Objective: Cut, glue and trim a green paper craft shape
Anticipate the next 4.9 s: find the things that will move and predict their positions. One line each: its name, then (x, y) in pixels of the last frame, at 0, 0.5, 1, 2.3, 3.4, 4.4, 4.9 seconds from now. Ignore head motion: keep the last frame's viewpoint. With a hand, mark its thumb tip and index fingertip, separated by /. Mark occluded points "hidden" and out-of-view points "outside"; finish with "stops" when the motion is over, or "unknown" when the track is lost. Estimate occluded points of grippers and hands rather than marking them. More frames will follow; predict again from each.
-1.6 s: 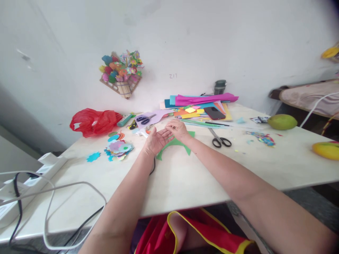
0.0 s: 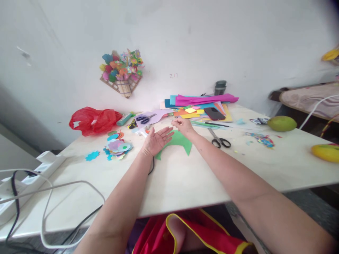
left hand: (154, 126)/(169, 126) (154, 126)/(170, 127) (154, 126)/(168, 126) (150, 125)/(160, 126) (161, 129)/(161, 131) (167, 130)/(168, 130) unknown
right hand: (172, 122)/(172, 126) (169, 127)/(169, 129) (174, 123)/(173, 125) (176, 124)/(172, 124) (164, 127)/(168, 133) (170, 130)/(167, 132) (172, 128)/(169, 130)

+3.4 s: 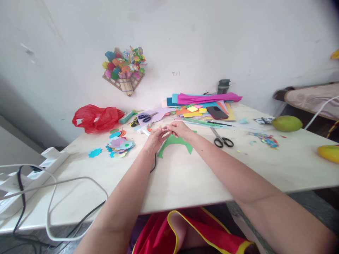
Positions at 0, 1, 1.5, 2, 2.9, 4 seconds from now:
right hand: (166, 126)/(170, 131) (172, 129)/(169, 130) (174, 127)/(171, 128) (173, 129)/(170, 130) (175, 125)/(171, 126) (170, 126)/(169, 129)

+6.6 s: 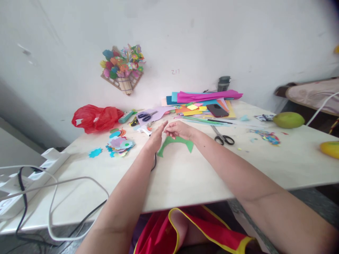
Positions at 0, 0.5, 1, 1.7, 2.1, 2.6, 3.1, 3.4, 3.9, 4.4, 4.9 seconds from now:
right hand: (165, 131)/(166, 133) (166, 130)/(168, 133) (168, 130)/(170, 132) (168, 126)/(171, 128) (170, 128)/(172, 130) (172, 130)/(173, 130) (173, 129)/(175, 129) (172, 130)/(173, 130) (172, 130)/(173, 130) (173, 131)/(174, 132) (170, 130)/(170, 131)

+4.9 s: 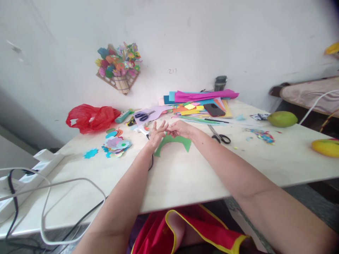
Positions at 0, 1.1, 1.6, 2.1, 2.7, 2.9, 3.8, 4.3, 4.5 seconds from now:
left hand: (163, 135)/(171, 126) (158, 126)/(163, 124) (166, 129)/(161, 120) (169, 129)/(163, 120) (167, 127)/(161, 118) (165, 127)/(159, 119) (163, 127)/(160, 124) (165, 127)/(162, 123) (165, 127)/(162, 122)

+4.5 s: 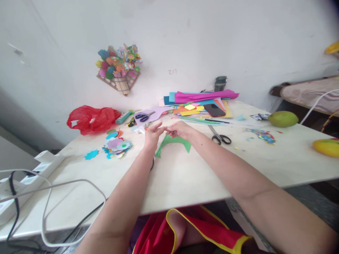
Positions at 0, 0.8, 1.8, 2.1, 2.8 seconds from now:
left hand: (166, 128)/(162, 123) (162, 126)/(158, 122) (177, 124)/(175, 126) (187, 124)/(187, 127) (198, 124)/(199, 127)
right hand: (167, 130)/(167, 130) (169, 132)/(168, 131) (191, 120)/(195, 120) (196, 121)/(199, 120) (200, 120)/(197, 117)

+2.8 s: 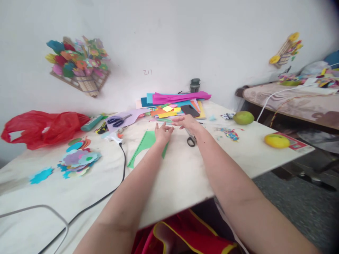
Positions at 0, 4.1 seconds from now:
left hand: (173, 128)/(175, 130) (155, 126)/(153, 129)
right hand: (175, 124)/(172, 120) (179, 122)/(179, 124)

